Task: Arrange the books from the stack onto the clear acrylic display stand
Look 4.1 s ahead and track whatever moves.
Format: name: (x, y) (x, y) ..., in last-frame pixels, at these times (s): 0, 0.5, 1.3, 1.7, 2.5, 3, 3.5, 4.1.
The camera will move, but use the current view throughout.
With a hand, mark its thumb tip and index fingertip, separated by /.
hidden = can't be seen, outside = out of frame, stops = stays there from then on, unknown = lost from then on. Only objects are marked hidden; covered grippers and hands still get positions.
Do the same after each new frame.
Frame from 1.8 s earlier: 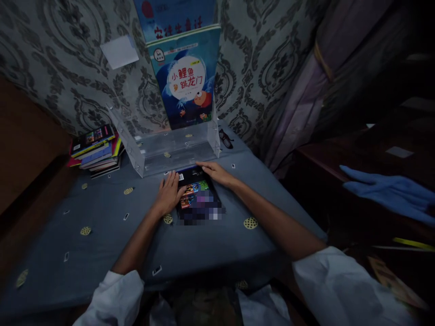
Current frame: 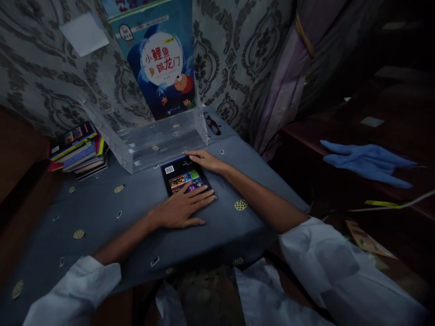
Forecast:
left hand: (207, 225)/(218, 199) (210, 224)/(215, 200) (211, 222)/(216, 199) (199, 207)/(207, 202) (171, 178)/(169, 170) (174, 173)/(172, 166) stops
right hand: (187, 157)/(181, 153) (169, 185)/(161, 180) (183, 170)/(186, 158) (192, 178)/(192, 166) (195, 186)/(193, 172) (195, 184)/(192, 172) (178, 176)/(169, 166) (179, 171)/(178, 161)

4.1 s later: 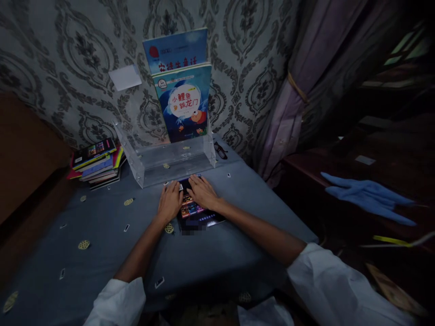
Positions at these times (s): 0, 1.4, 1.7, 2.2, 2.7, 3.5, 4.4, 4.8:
left hand: (181, 191)/(180, 183) (194, 184)/(199, 176) (194, 185)/(201, 177) (196, 187)/(205, 178) (199, 191)/(209, 184) (204, 199)/(214, 192) (217, 231)/(231, 224) (208, 244)/(221, 232)
right hand: (187, 189)/(187, 179) (198, 193)/(195, 184) (201, 196)/(197, 186) (203, 200)/(198, 189) (206, 205)/(202, 193) (218, 231)/(210, 205) (219, 229)/(214, 200) (218, 230)/(211, 208)

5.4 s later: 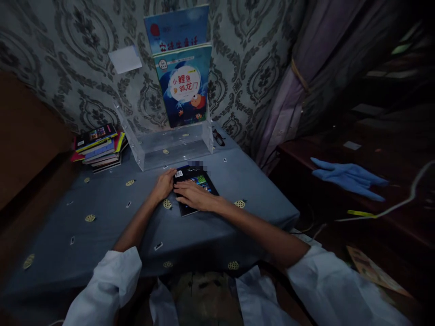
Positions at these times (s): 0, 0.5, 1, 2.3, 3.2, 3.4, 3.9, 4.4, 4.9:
dark blue magazine with white title: (195, 188) (195, 188) (195, 188) (195, 188) (195, 187) (192, 179) (192, 185) stops
left hand: (172, 176)/(179, 171) (172, 177)/(177, 171) (180, 202)/(182, 189) (183, 185)/(179, 175) (182, 179)/(180, 171) (180, 171)/(178, 163) (173, 198)/(186, 188) (174, 182)/(175, 174) (191, 171)/(194, 165)
right hand: (175, 199)/(171, 192) (193, 221)/(182, 218) (197, 217)/(182, 217) (202, 182)/(196, 175) (202, 177)/(204, 163) (202, 170)/(203, 167) (214, 182)/(204, 184) (200, 180)/(195, 176) (200, 180)/(195, 175)

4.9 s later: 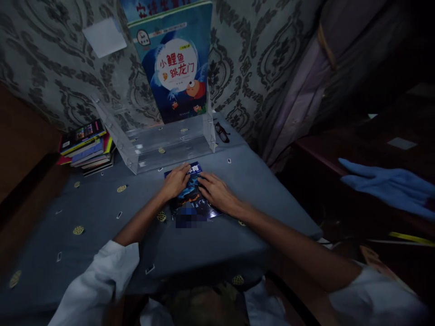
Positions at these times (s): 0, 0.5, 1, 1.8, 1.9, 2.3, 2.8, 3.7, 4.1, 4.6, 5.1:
left hand: (189, 175)/(192, 167) (196, 171)/(202, 164) (195, 172)/(202, 164) (212, 219)/(226, 213) (213, 219)/(226, 214) (169, 183)/(171, 173) (171, 184)/(171, 175) (170, 185)/(172, 175) (170, 185)/(171, 175) (179, 212)/(177, 197) (192, 265)/(184, 240)
right hand: (199, 187)/(192, 180) (199, 186)/(193, 180) (212, 218)/(203, 192) (213, 218)/(207, 183) (212, 217)/(206, 185) (188, 192)/(182, 179) (189, 172)/(186, 165) (179, 232)/(168, 229) (201, 224)/(186, 218) (208, 218)/(203, 204) unknown

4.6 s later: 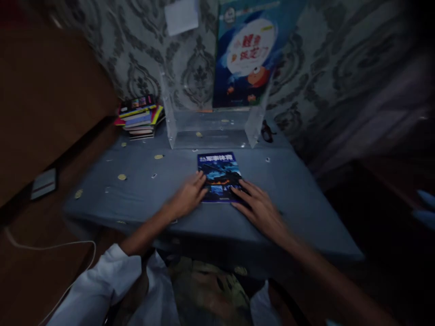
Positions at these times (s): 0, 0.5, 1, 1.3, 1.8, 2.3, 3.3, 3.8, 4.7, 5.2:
dark blue magazine with white title: (221, 177) (221, 177) (221, 177) (221, 177) (221, 177) (221, 177) (224, 176) (225, 175) (222, 172) (225, 155)
left hand: (207, 189)/(209, 176) (213, 230)/(209, 210) (240, 236)/(237, 206) (246, 233)/(245, 204) (220, 184)/(224, 174) (213, 168)/(210, 157) (208, 150)/(207, 150) (202, 149)/(207, 154) (200, 143)/(206, 151) (198, 142)/(201, 144)

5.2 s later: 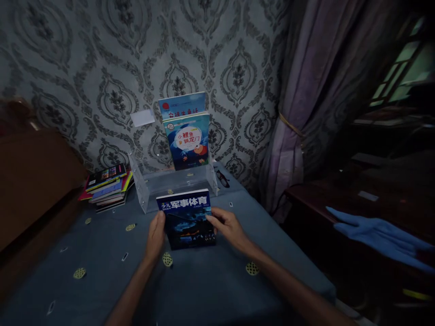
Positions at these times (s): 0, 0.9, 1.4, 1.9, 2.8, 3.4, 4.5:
dark blue magazine with white title: (188, 220) (187, 213) (192, 152) (193, 152) (194, 161) stops
left hand: (163, 210)/(168, 208) (177, 224)/(176, 218) (174, 168)/(175, 162) (178, 164)/(178, 156) (181, 166)/(179, 167) (181, 166)/(179, 169) (178, 162)/(177, 168)
right hand: (205, 215)/(202, 219) (202, 209)/(201, 214) (206, 158)/(204, 158) (205, 152)/(203, 153) (211, 157)/(207, 153) (212, 159)/(208, 156) (211, 182)/(205, 177)

